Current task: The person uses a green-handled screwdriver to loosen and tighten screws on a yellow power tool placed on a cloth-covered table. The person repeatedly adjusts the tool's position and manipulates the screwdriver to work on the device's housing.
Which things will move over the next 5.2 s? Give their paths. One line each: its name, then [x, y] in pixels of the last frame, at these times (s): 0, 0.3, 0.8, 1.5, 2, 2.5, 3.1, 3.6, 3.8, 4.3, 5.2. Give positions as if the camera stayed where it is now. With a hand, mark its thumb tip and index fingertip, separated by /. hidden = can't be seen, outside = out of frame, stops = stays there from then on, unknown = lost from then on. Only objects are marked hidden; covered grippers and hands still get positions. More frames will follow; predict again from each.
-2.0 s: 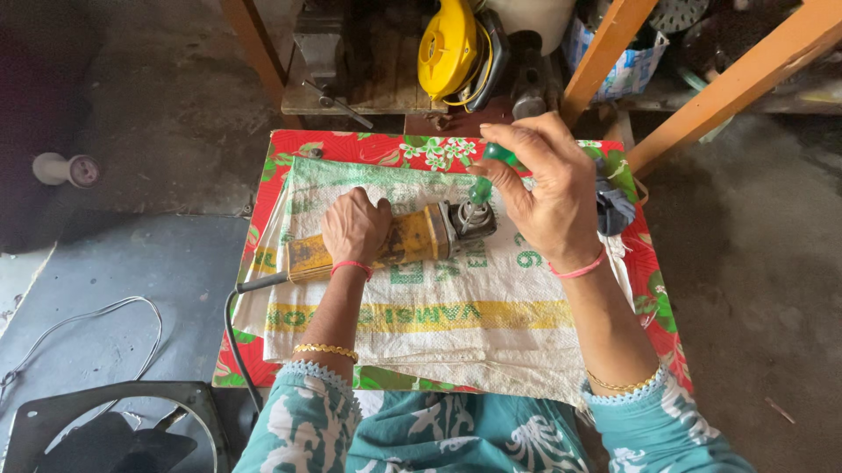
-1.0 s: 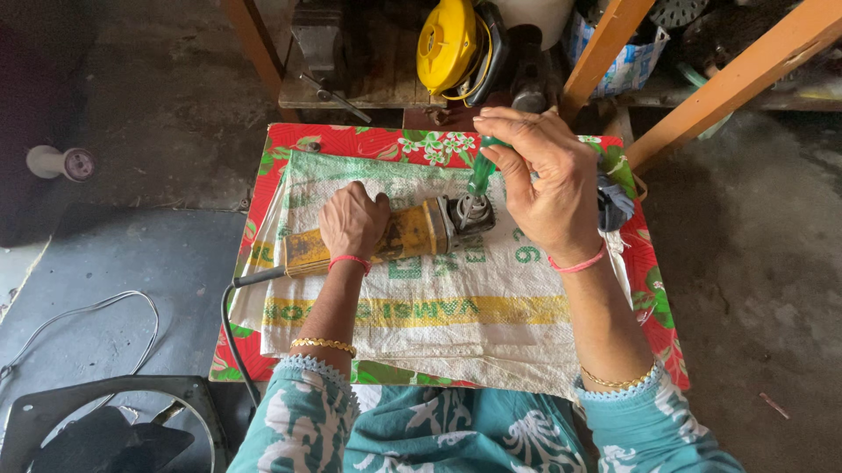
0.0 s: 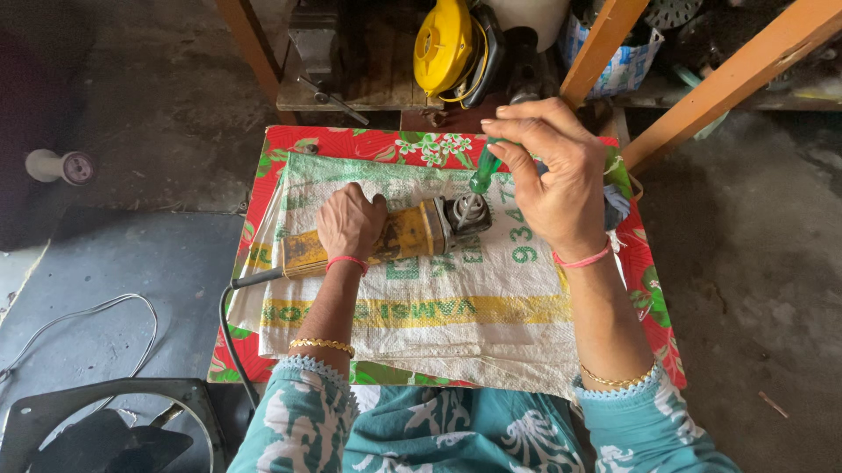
right hand: [496, 140]/[487, 123] [469, 157]/[479, 138] [489, 138]/[490, 122] [480, 142]/[485, 132] [496, 141]/[490, 127] [491, 140]/[492, 122] [488, 136]/[500, 124] [473, 149]/[499, 136] [483, 139]/[501, 130] [490, 137]/[488, 128] [487, 144]/[482, 138]

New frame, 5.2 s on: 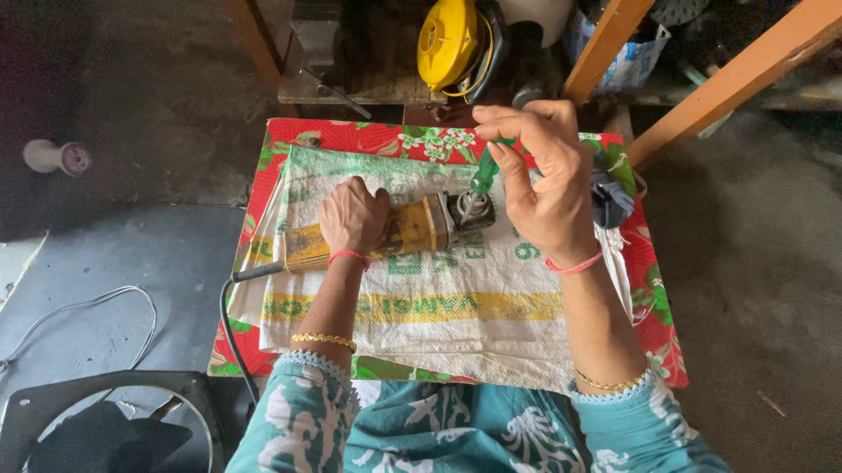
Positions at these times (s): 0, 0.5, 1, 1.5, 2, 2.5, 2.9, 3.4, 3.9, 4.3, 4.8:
right hand: [492, 139]/[486, 133] [477, 148]/[489, 136] [491, 139]/[498, 123] [467, 151]/[488, 131] [493, 138]/[494, 122] [466, 151]/[489, 129] [496, 130]/[504, 111] [461, 152]/[489, 124] [485, 140]/[486, 125] [475, 145]/[478, 119] [486, 138]/[487, 124]

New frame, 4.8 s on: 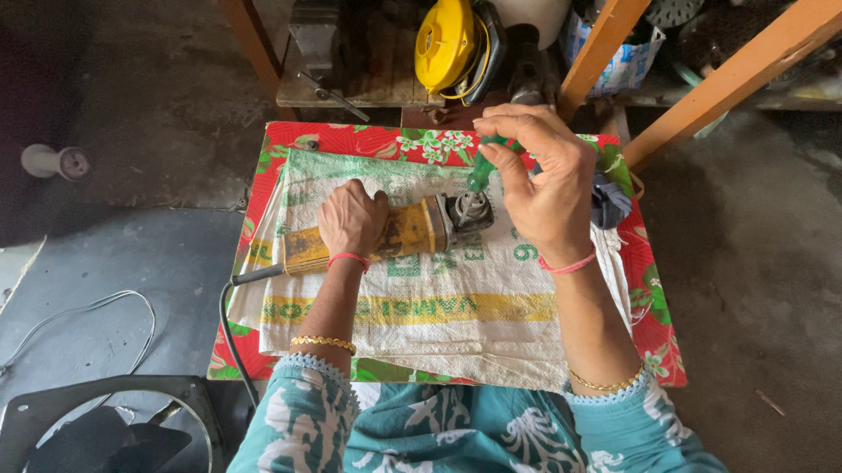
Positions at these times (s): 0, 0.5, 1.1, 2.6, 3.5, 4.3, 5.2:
green-handled screwdriver: [476, 183] [477, 185] [475, 181] [520, 199] [471, 286] stops
right hand: [484, 140]/[485, 126] [467, 147]/[485, 127] [488, 139]/[482, 111] [562, 177]/[571, 158] [460, 224]/[457, 217] [538, 225]/[540, 224] [547, 234]/[549, 228]

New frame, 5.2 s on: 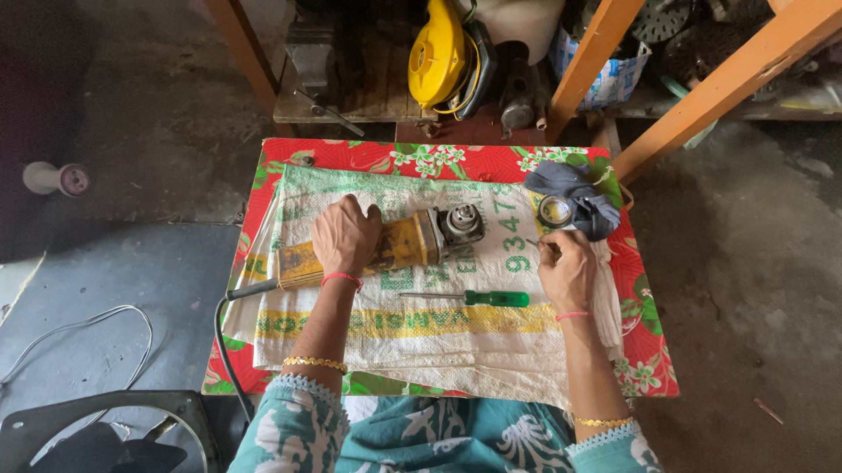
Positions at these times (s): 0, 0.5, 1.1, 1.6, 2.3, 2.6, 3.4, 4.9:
green-handled screwdriver: [468, 297] [468, 297] [471, 286] [489, 280] [462, 273] [467, 276] [499, 277] [491, 260]
yellow angle grinder: [379, 247] [380, 250] [381, 268] [381, 270] [367, 237] [373, 252] [374, 237] [378, 236]
left hand: [373, 207]/[355, 222] [372, 210]/[358, 225] [420, 261]/[373, 234] [408, 305]/[388, 238] [380, 257]/[372, 221] [422, 257]/[412, 194] [433, 256]/[433, 187] [439, 248]/[431, 181]
right hand: [543, 244]/[544, 238] [474, 287]/[491, 266] [467, 299]/[479, 278] [465, 294]/[485, 271] [460, 287]/[483, 275] [475, 288]/[485, 277] [512, 291]/[517, 277] [500, 272]/[501, 266]

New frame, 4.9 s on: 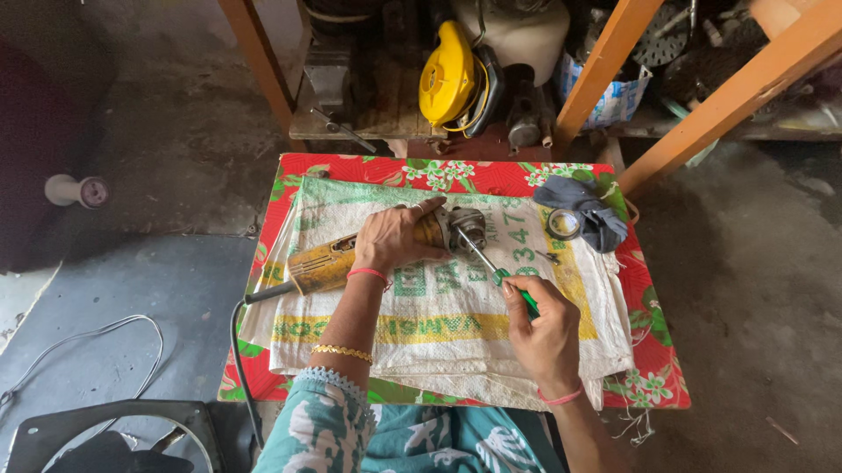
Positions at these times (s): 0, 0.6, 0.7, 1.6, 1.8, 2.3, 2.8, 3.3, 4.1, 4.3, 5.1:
green-handled screwdriver: [500, 273] [497, 273] [498, 274] [487, 271] [481, 268] [483, 275] [489, 265] stops
right hand: [508, 285]/[510, 280] [507, 286]/[508, 279] [507, 285]/[507, 279] [484, 282]/[500, 290] [479, 283]/[492, 287] [483, 289]/[496, 279] [494, 286]/[501, 279] [489, 271]/[504, 277] [487, 283]/[500, 272] [485, 271]/[508, 275] [490, 273]/[503, 268]

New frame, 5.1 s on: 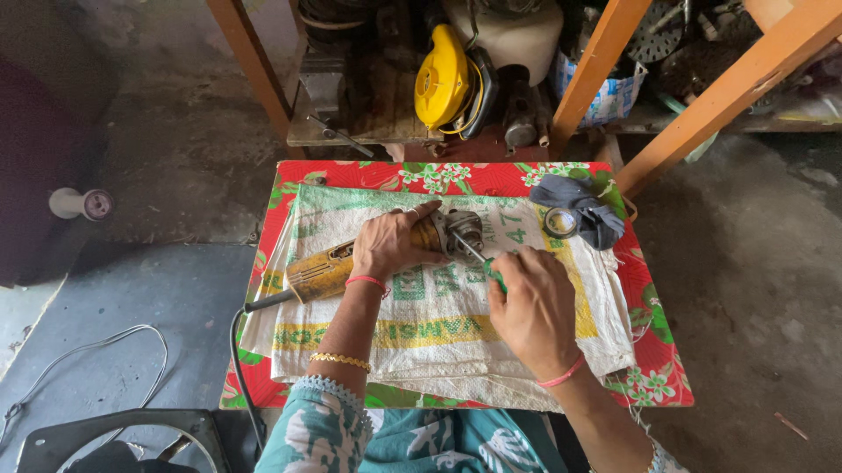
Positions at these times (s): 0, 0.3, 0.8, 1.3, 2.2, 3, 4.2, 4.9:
green-handled screwdriver: [488, 265] [492, 264] [494, 263] [493, 263] [520, 256] [517, 263] [518, 251] [513, 258]
right hand: [490, 274]/[503, 269] [494, 268]/[508, 274] [493, 270]/[507, 273] [496, 271]/[506, 272] [525, 271]/[534, 260] [524, 271]/[530, 270] [524, 271]/[526, 253] [513, 272]/[525, 269]

